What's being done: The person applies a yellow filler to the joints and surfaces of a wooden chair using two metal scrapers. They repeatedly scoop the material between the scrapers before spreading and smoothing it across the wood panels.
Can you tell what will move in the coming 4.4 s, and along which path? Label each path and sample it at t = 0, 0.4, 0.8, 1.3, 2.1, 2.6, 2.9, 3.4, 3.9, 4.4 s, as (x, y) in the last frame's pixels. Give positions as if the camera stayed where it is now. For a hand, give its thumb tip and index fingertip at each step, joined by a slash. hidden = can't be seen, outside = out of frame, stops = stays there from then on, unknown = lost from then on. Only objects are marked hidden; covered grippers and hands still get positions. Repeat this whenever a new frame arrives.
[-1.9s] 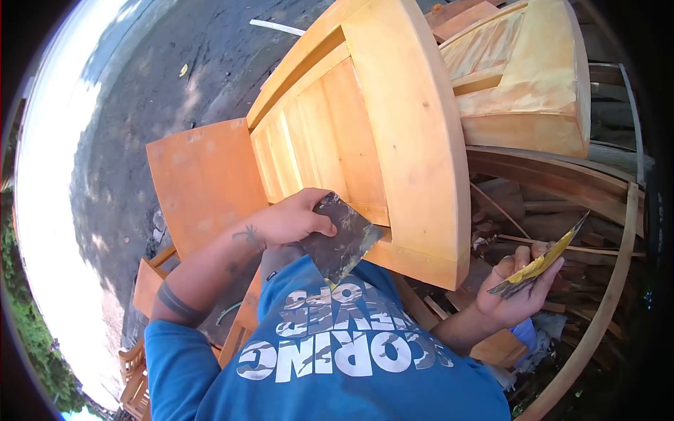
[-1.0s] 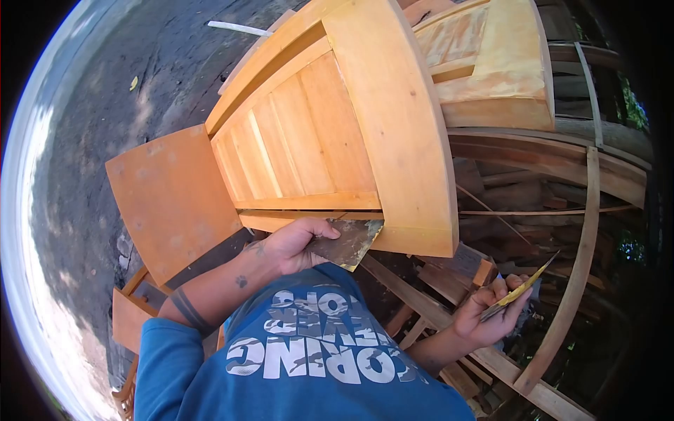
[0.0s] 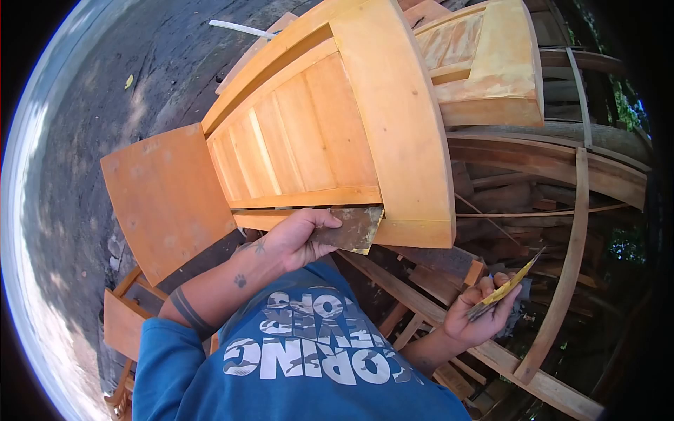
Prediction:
dark metal scraper: (350, 229) (350, 230) (239, 208) (236, 302) (252, 281) (263, 328) (259, 317) (161, 248) (209, 257) (229, 230)
metal scraper with yellow filler: (505, 288) (503, 290) (445, 258) (301, 243) (354, 269) (385, 274) (372, 275) (395, 273) (307, 263) (328, 228)
left hand: (337, 222)/(351, 214) (338, 223)/(351, 217) (234, 229)/(234, 191) (238, 311)/(229, 320) (253, 311)/(259, 293) (260, 345)/(266, 356) (255, 332)/(257, 339) (153, 253)/(153, 226) (215, 302)/(230, 276) (239, 277)/(275, 251)
right hand: (518, 292)/(511, 274) (518, 293)/(510, 275) (482, 255)/(464, 226) (357, 231)/(317, 208) (385, 269)/(364, 245) (401, 283)/(381, 259) (391, 278)/(373, 256) (420, 277)/(404, 253) (358, 253)/(330, 247) (380, 225)/(350, 217)

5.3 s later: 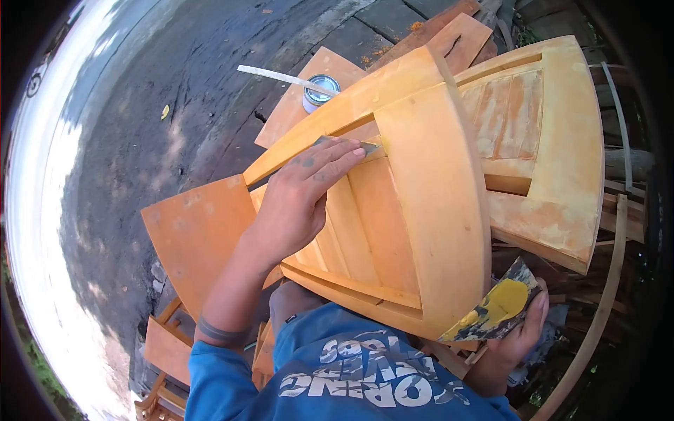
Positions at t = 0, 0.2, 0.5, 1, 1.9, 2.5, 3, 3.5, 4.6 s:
dark metal scraper: (342, 151) (341, 142) (337, 141) (332, 128) (356, 128) (358, 181) (334, 154) (338, 157) (319, 167)
metal scraper with yellow filler: (498, 306) (487, 298) (489, 297) (487, 296) (485, 289) (484, 289) (486, 290) (484, 288) (480, 283)
left hand: (320, 181)/(362, 151) (318, 176)/(361, 144) (323, 173)/(368, 148) (323, 166)/(369, 148) (320, 160)/(371, 126) (330, 208)/(372, 180) (320, 156)/(348, 143) (320, 155)/(351, 149) (322, 150)/(348, 146)
right hand: (543, 299)/(531, 274) (534, 297)/(522, 272) (540, 293)/(517, 279) (540, 286)/(516, 274) (536, 280)/(513, 269) (536, 280)/(513, 266) (537, 281)/(513, 267) (537, 280)/(513, 268) (533, 287)/(515, 262)

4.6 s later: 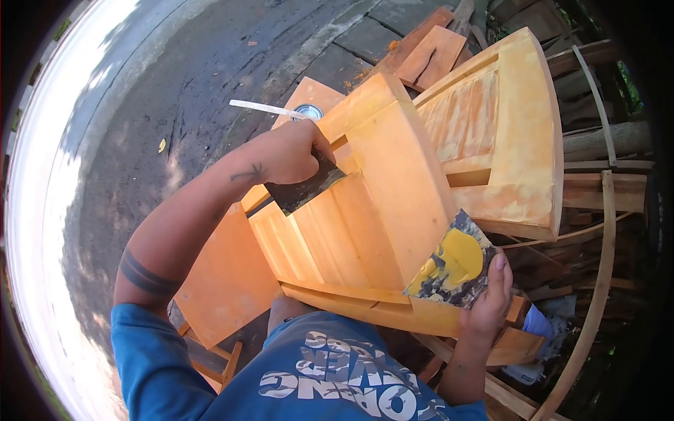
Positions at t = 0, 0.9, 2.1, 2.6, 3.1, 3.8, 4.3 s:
dark metal scraper: (304, 181) (311, 179) (298, 268) hidden hidden hidden (322, 250)
metal scraper with yellow filler: (453, 263) (452, 265) (403, 288) (429, 319) (436, 322) (428, 327) (425, 328)
left hand: (305, 167)/(326, 163) (321, 164)/(343, 154) (285, 296)/(314, 276) (303, 203)/(339, 177) (315, 196)/(348, 176) (325, 202)/(354, 181) (307, 261)/(332, 236)
right hand: (503, 259)/(483, 241) (503, 256)/(480, 250) (456, 285)/(434, 260) (479, 314)/(459, 295) (482, 319)/(463, 298) (474, 321)/(454, 309) (471, 323)/(452, 308)

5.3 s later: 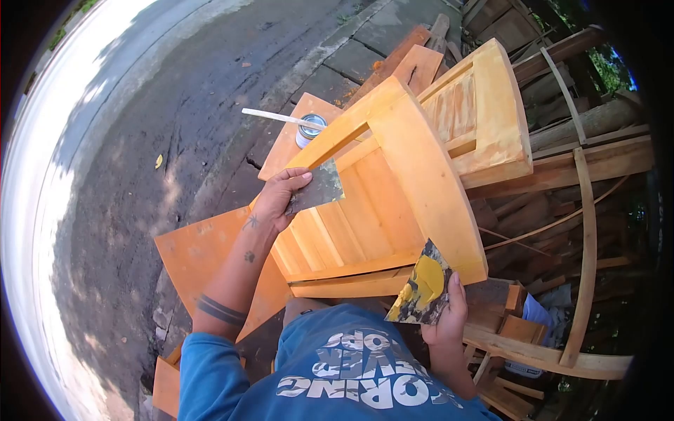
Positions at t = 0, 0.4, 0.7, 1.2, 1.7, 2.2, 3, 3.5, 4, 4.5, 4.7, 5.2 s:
dark metal scraper: (316, 187) (345, 157) (349, 152) (320, 239) (295, 300) (327, 325) (404, 265) (401, 249) (400, 250) (411, 245) (403, 249) (396, 251)
metal scraper with yellow filler: (421, 286) (443, 301) (439, 295) (416, 279) (363, 291) (393, 302) (448, 328) (434, 344) (431, 344) stops
left hand: (311, 174)/(308, 171) (342, 147)/(343, 149) (345, 143)/(346, 146) (318, 252)/(318, 226) (287, 312)/(302, 289) (328, 352)/(358, 333) (387, 282)/(421, 269) (393, 272)/(421, 262) (395, 272)/(421, 260) (400, 262)/(430, 256) (398, 268)/(424, 260) (386, 269)/(414, 262)
right hand: (457, 273)/(441, 257) (474, 289)/(459, 274) (472, 282)/(457, 268) (451, 265)/(434, 249) (401, 271)/(378, 280) (427, 289)/(406, 291) (478, 328)/(465, 321) (463, 347)/(451, 339) (460, 346)/(449, 339) stops

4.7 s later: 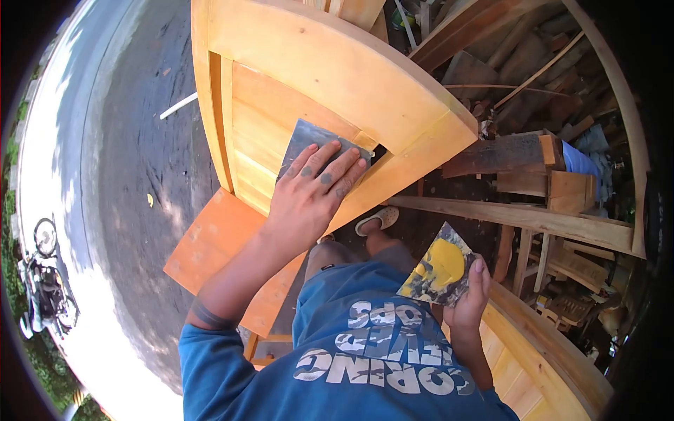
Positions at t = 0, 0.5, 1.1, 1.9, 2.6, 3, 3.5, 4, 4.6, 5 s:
dark metal scraper: (321, 156) (317, 164) (337, 145) (353, 257) (367, 275) (369, 279) (365, 284) (383, 265) (374, 275) (392, 295)
metal scraper with yellow filler: (439, 268) (437, 269) (439, 265) (430, 250) (440, 250) (436, 245) (439, 253) stops
left hand: (331, 184)/(362, 156) (319, 191)/(349, 164) (343, 178)/(376, 153) (338, 293)/(381, 276) (350, 283)/(370, 242) (360, 296)/(390, 262) (355, 297)/(376, 278) (357, 291)/(396, 286) (345, 305)/(383, 304) (348, 308)/(394, 310)
right hand: (482, 260)/(462, 254) (480, 259)/(461, 254) (484, 258)/(465, 251) (481, 243)/(457, 238) (482, 238)/(462, 233) (481, 237)/(462, 234) (478, 245)/(457, 238) (480, 254)/(457, 246) (477, 256)/(458, 251) (482, 254)/(462, 248)

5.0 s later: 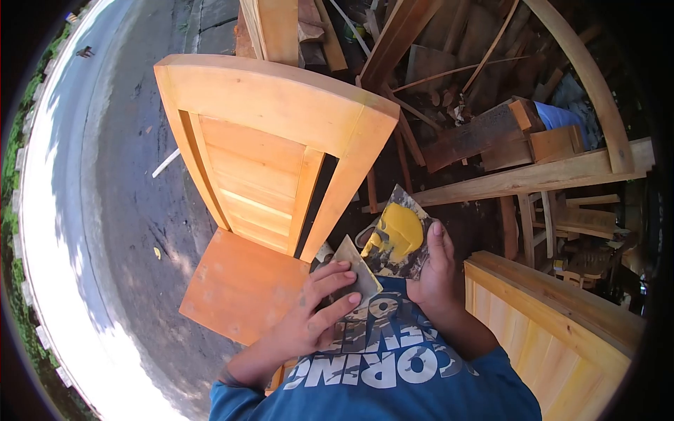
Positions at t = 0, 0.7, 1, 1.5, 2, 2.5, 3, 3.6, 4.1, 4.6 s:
dark metal scraper: (351, 274) (300, 268) (322, 272) (308, 268) (278, 186) (277, 185) (285, 166) (289, 176) (285, 189) (287, 197)
metal scraper with yellow filler: (397, 236) (388, 244) (384, 251) (384, 245) (406, 248) (409, 249) (407, 250) (402, 251) stops
left hand: (319, 294)/(349, 283) (292, 279)/(288, 258) (291, 284)/(327, 275) (319, 297)/(345, 280) (277, 208)/(300, 169) (284, 202)/(300, 173) (295, 186)/(309, 157) (300, 194)/(317, 164) (300, 205)/(312, 181) (292, 223)/(302, 190)
right hand: (440, 222)/(418, 222) (420, 222)/(400, 224) (419, 224)/(398, 229) (420, 231)/(402, 237) (441, 233)/(426, 232) (444, 233)/(428, 237) (442, 234)/(425, 237) (438, 232)/(421, 236) stops

